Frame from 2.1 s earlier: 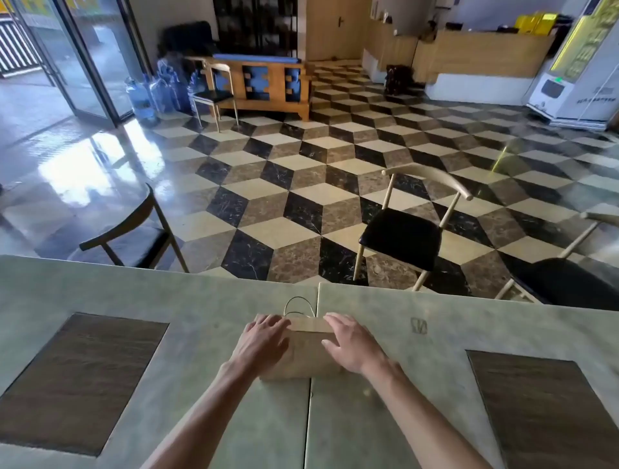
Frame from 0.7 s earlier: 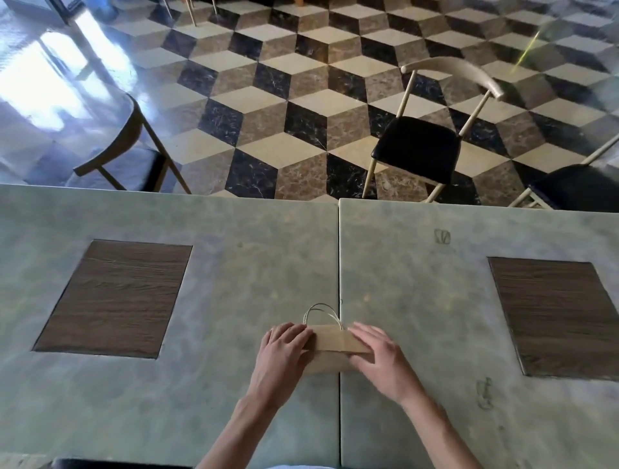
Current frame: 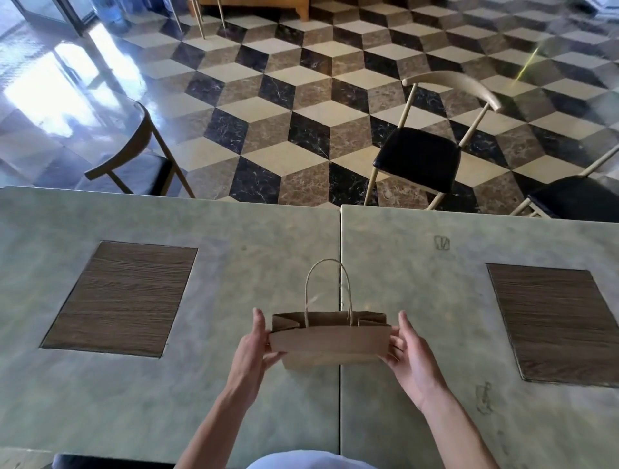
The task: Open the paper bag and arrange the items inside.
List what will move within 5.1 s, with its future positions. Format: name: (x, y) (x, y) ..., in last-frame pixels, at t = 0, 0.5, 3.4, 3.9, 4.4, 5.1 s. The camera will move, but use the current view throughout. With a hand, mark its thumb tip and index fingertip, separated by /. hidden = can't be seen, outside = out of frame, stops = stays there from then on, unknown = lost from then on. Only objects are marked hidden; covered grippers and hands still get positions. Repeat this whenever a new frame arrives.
brown paper bag with handles: (329, 338) (331, 340) (330, 316) (324, 313) stops
paper cup with dark lid: hidden hidden hidden (317, 325) (317, 325) (300, 322)
left hand: (261, 311)/(293, 330) (304, 326)/(296, 345) (285, 315)/(277, 319) (277, 326)/(278, 288) (281, 344)/(282, 287) (289, 339)/(281, 286)
right hand: (396, 315)/(377, 328) (362, 341)/(373, 325) (374, 326)/(371, 325) (340, 345)/(342, 305) (362, 351)/(349, 301) (309, 320)/(307, 317)

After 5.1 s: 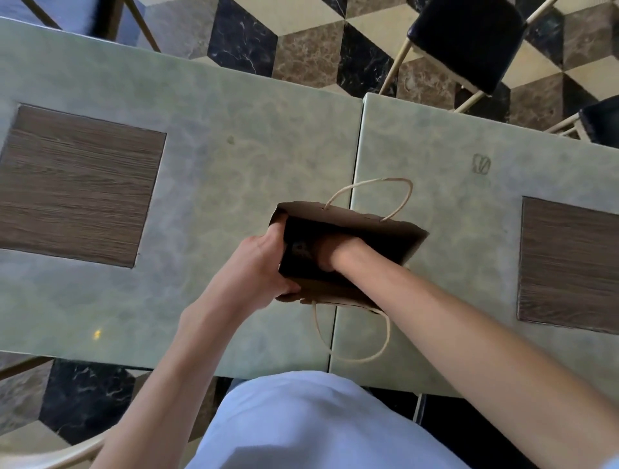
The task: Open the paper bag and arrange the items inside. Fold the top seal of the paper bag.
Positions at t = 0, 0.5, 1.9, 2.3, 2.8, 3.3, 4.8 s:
brown paper bag with handles: (343, 254) (350, 253) (355, 257) (353, 254) (358, 263) stops
paper cup with dark lid: (303, 250) (324, 268) hidden hidden (346, 269) (346, 269) hidden
left hand: (294, 282)/(285, 211) (296, 275)/(285, 212) (310, 290)/(295, 222) (303, 283)/(293, 216) (302, 298)/(293, 219) (303, 295)/(300, 218) (311, 260)/(290, 252)
right hand: (316, 252)/(312, 244) (328, 279)/(337, 249) (347, 228)/(346, 243) (398, 256)/(398, 246) (399, 303)/(429, 229) (407, 301)/(426, 222) (407, 270)/(408, 268)

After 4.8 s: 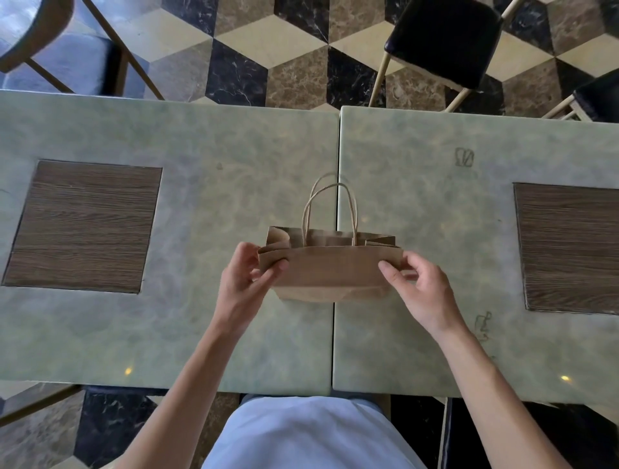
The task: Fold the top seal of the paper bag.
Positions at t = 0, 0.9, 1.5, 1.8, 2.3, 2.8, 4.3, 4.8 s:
brown paper bag with handles: (331, 265) (325, 276) (326, 274) (321, 270) (326, 276) (325, 272) (316, 263) (313, 268)
left hand: (284, 263)/(267, 259) (304, 282)/(318, 254) (312, 258)/(295, 229) (309, 251)/(285, 231) (311, 254)/(266, 253) (284, 240)/(278, 242) (282, 284)/(262, 284) (252, 226)/(252, 250)
right hand: (382, 265)/(384, 263) (342, 287)/(337, 254) (337, 264)/(346, 241) (327, 251)/(348, 236) (346, 261)/(383, 265) (366, 246)/(381, 272) (335, 291)/(360, 287) (365, 235)/(367, 258)

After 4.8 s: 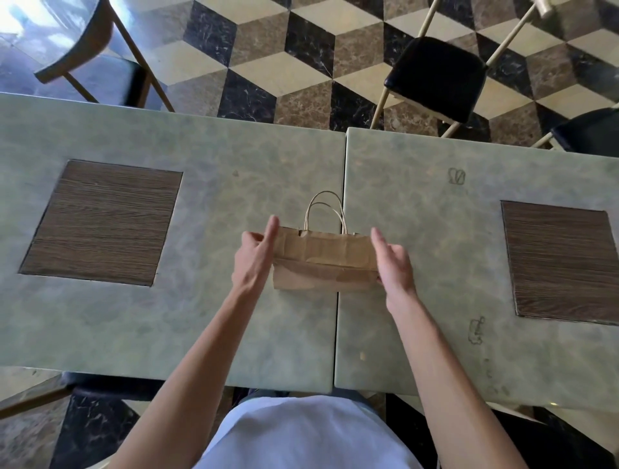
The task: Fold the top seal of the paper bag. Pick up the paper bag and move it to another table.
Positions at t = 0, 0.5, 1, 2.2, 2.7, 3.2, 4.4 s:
brown paper bag with handles: (324, 259) (318, 266) (321, 266) (355, 32) outside hidden hidden
left hand: (272, 217)/(268, 242) (294, 234)/(275, 259) (275, 237)/(271, 259) outside unknown
right hand: (372, 230)/(373, 252) (334, 243)/(368, 260) (361, 246)/(372, 264) outside unknown

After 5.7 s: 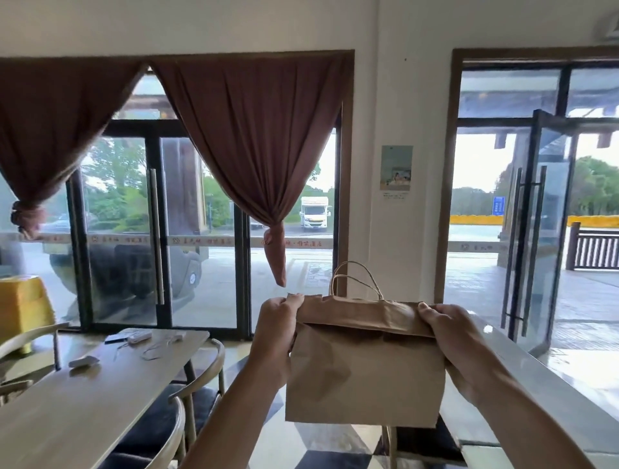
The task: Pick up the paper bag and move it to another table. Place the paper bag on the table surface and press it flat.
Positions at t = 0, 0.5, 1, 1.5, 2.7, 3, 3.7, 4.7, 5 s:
brown paper bag with handles: (366, 361) (336, 287) (323, 263) (336, 253) (424, 257) (431, 263) (447, 303) (451, 333) (453, 335)
left hand: (300, 292)/(314, 305) (302, 252)/(310, 259) (300, 242)/(305, 244) (320, 237)/(326, 240) (420, 244)/(424, 247) (432, 252)/(431, 251) (444, 295)/(442, 296) (448, 322)/(443, 326) (450, 322)/(444, 326)
right hand: (422, 307)/(408, 327) (367, 259)/(362, 270) (346, 243)/(342, 251) (354, 239)/(352, 246) (440, 246)/(440, 253) (449, 255)/(447, 261) (464, 302)/(462, 309) (468, 339)/(463, 338) (470, 340)/(467, 346)

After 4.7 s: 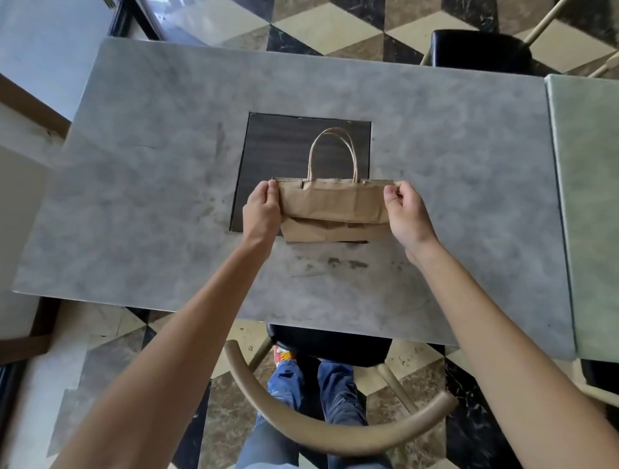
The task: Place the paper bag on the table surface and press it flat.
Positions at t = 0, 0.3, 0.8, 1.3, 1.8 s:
left hand: (271, 181)/(273, 204) (280, 178)/(280, 204) (333, 212)/(324, 178) (332, 215)/(329, 178) (338, 185)/(335, 174)
right hand: (389, 187)/(390, 201) (393, 185)/(394, 202) (342, 215)/(356, 180) (342, 220)/(352, 180) (350, 184)/(351, 185)

